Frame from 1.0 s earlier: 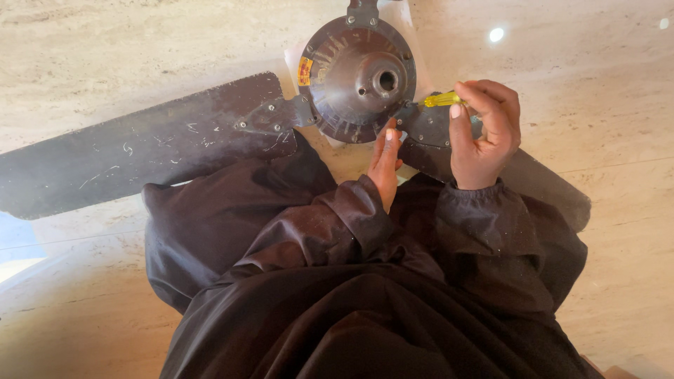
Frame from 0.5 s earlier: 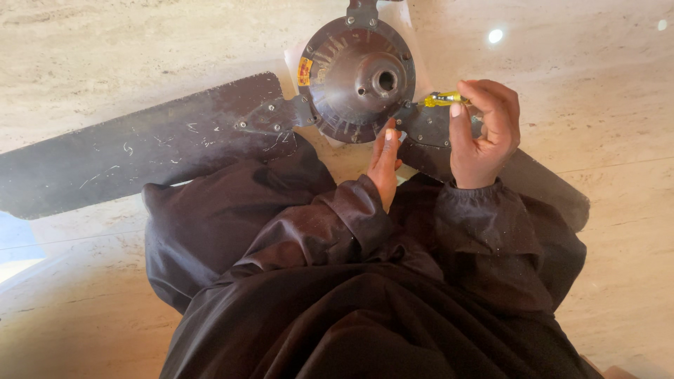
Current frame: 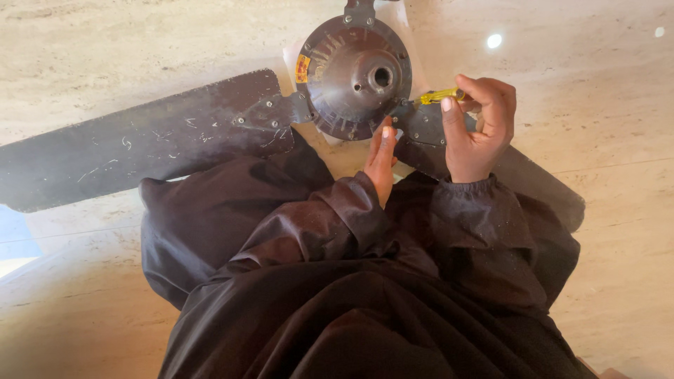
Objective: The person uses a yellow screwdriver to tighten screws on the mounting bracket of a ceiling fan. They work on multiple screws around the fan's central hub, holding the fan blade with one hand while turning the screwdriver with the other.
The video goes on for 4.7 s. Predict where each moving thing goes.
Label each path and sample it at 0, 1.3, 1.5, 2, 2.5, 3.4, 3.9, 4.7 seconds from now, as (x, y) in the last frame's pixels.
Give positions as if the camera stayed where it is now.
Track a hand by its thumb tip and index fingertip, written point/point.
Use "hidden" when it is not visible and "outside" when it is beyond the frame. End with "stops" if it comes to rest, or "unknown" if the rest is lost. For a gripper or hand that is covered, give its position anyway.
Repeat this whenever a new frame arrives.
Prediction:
yellow screwdriver: (434, 97) (430, 67) (430, 67) (433, 71) (428, 77) (433, 68) (419, 84) (428, 97)
left hand: (384, 132)/(386, 119) (388, 172)/(372, 123) (363, 172)/(346, 129) (362, 181)/(343, 152) (373, 182)/(352, 154) (378, 189)/(360, 164) (378, 184)/(362, 159) (392, 183)/(377, 157)
right hand: (448, 97)/(461, 81) (446, 50)/(469, 27) (451, 51)/(459, 23) (450, 49)/(466, 29) (441, 43)/(451, 36) (447, 47)/(459, 14) (421, 82)/(430, 58) (439, 98)/(449, 84)

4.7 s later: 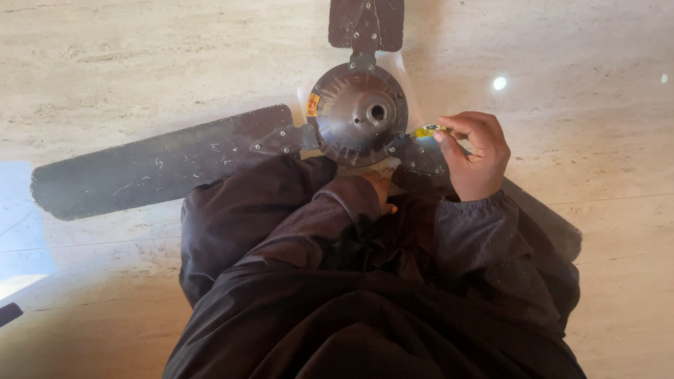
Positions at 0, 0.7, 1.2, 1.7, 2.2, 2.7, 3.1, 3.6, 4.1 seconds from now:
yellow screwdriver: (425, 132) (428, 134) (428, 137) (426, 139) (465, 145) hidden hidden hidden hidden
left hand: (396, 211)/(382, 186) (399, 218)/(386, 193) (400, 222)/(388, 194) (401, 224)/(389, 197) (404, 224)/(391, 197) (404, 226)/(393, 199) (406, 226)/(395, 198) (408, 227)/(398, 198) (406, 223)/(392, 198)
right hand: (436, 132)/(444, 121) (441, 137)/(448, 124) (438, 140)/(446, 127) (434, 143)/(441, 135) (499, 131)/(515, 122) (395, 166)/(422, 135) (401, 166)/(420, 143) (407, 162)/(421, 145) (407, 164)/(421, 145)

